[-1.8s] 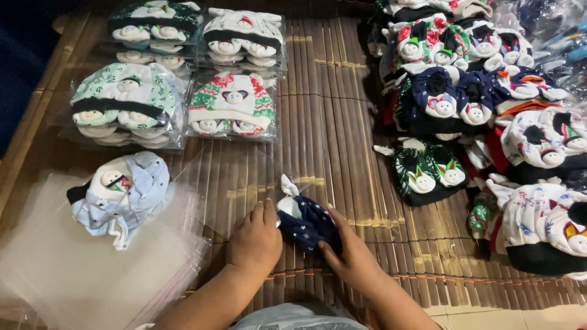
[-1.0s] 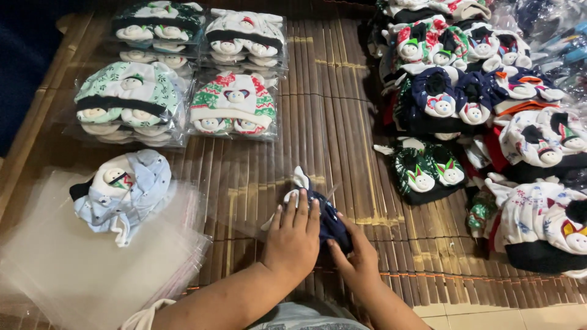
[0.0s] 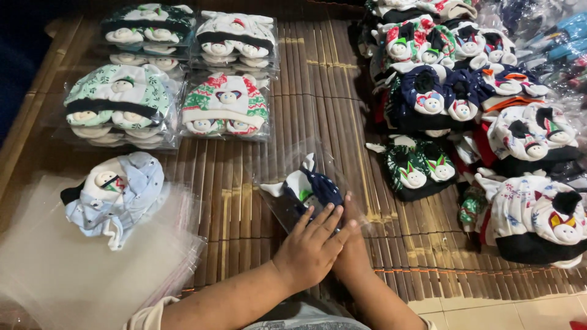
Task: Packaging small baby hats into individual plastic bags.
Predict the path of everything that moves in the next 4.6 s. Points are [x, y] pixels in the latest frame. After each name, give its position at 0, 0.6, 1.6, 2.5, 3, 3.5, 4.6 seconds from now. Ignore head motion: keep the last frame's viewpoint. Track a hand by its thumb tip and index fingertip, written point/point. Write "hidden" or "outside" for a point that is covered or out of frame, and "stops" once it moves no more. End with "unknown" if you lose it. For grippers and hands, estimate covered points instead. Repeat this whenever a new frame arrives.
navy star-print baby hat with tucked-in booties: [312, 194] [314, 201] [297, 173] [295, 173] [299, 174] [306, 181] [305, 182]
clear plastic bag: [307, 191] [311, 199] [300, 186] [298, 189] [301, 191] [306, 201] [303, 203]
left hand: [340, 249]/[352, 222] [338, 254]/[352, 228] [329, 249]/[345, 226] [315, 261]/[331, 235] [262, 193]/[251, 177] [268, 189]/[267, 165] [301, 184]/[305, 152]
right hand: [325, 230]/[346, 201] [327, 261]/[327, 242] [296, 208]/[290, 186] [327, 274]/[313, 257] [340, 192]/[343, 196] [350, 200]/[356, 198] [306, 178]/[310, 154]

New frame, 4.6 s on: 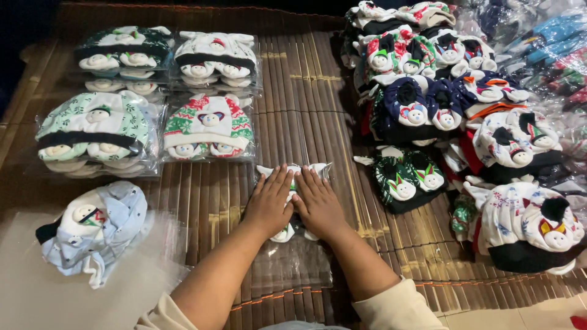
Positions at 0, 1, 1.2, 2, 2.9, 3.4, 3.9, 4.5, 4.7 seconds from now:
left hand: [289, 203]/[292, 171] [283, 238]/[286, 201] [280, 243]/[284, 200] [294, 197]/[286, 167] [286, 189]/[276, 164] [265, 194]/[260, 180] [253, 232]/[247, 237] [250, 241]/[252, 242] [254, 242]/[254, 240]
right hand: [294, 198]/[297, 173] [319, 240]/[313, 206] [319, 242]/[312, 206] [298, 197]/[301, 172] [309, 192]/[317, 166] [343, 192]/[344, 182] [340, 235]/[344, 231] [345, 240]/[344, 239] [346, 240]/[347, 239]

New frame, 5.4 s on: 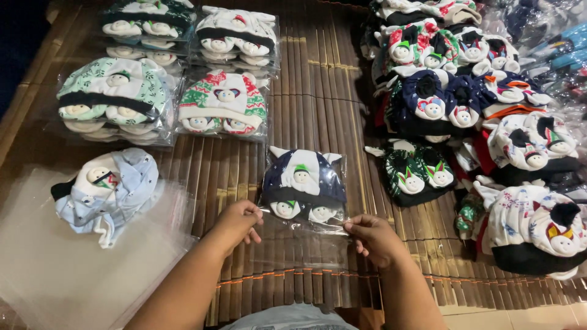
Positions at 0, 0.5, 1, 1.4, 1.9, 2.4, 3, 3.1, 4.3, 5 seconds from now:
navy star-print baby hat with tucked-in booties: [304, 185] [303, 183] [308, 173] [305, 188] [304, 189] [306, 194] stops
clear plastic bag: [303, 204] [303, 194] [308, 176] [305, 189] [304, 190] [306, 195] stops
left hand: [259, 215]/[260, 214] [256, 206]/[260, 207] [261, 207]/[262, 202] [263, 220]/[264, 216] [263, 211]/[259, 212] [292, 186]/[289, 165] [306, 190]/[311, 161] [306, 190]/[311, 161] [306, 189]/[308, 163] [305, 188]/[303, 158]
right hand: [348, 226]/[348, 225] [355, 218]/[354, 217] [358, 220]/[360, 215] [350, 231]/[350, 225] [353, 221]/[354, 223] [332, 189]/[339, 175] [311, 188]/[315, 165] [310, 189]/[316, 164] [311, 188]/[314, 166] [308, 187]/[320, 164]

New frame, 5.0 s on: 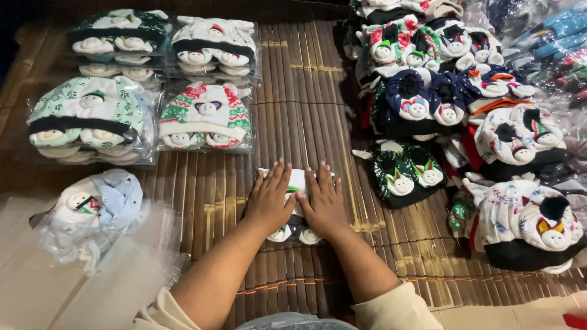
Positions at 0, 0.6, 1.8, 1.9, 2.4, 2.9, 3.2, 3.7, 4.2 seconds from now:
left hand: [294, 195]/[291, 165] [289, 188]/[282, 161] [289, 187]/[277, 162] [289, 187]/[274, 161] [289, 188]/[271, 161] [278, 188]/[266, 162] [288, 206]/[282, 175] [286, 207]/[281, 176] [240, 196]/[247, 213]
right hand: [297, 194]/[308, 170] [313, 186]/[320, 166] [305, 193]/[317, 169] [305, 193]/[317, 170] [305, 192]/[324, 169] [312, 192]/[333, 164] [288, 240]/[292, 196] [287, 257]/[288, 198] [298, 238]/[291, 193]

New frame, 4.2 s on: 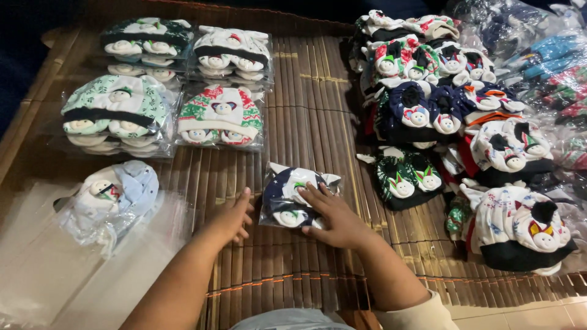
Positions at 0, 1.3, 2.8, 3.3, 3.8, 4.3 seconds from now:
navy star-print baby hat with tucked-in booties: [299, 197] [266, 149] [229, 109] stops
clear plastic bag: [299, 198] [266, 151] [229, 110] stops
left hand: [248, 190]/[253, 208] [227, 142]/[233, 124] [255, 124]/[237, 94] [256, 126]/[238, 98] [269, 110]/[249, 84] [268, 119]/[248, 95]
right hand: [303, 233]/[298, 190] [312, 240]/[321, 202] stops

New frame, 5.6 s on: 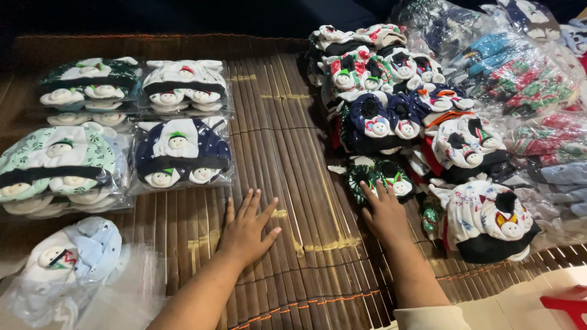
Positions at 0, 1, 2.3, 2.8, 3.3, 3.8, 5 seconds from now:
dark green and white baby hat: [380, 183] [273, 210] [268, 214] stops
dark green baby bootie with animal face: [367, 182] [256, 214] [225, 208] [217, 211] [212, 219] stops
dark green baby bootie with animal face: [395, 180] [290, 209] [307, 209] [326, 192] [312, 201] [314, 207] [314, 207]
left hand: [280, 230]/[277, 200] [254, 228]/[258, 203] [227, 219]/[227, 200] [218, 232]/[229, 205] [227, 240]/[230, 219] [232, 242]/[238, 215] [253, 237]/[264, 225]
right hand: [364, 210]/[361, 182] [255, 248]/[261, 214] [312, 215]/[300, 201] [329, 215]/[328, 184] [314, 228]/[307, 199] [290, 240]/[283, 220] [298, 242]/[296, 237]

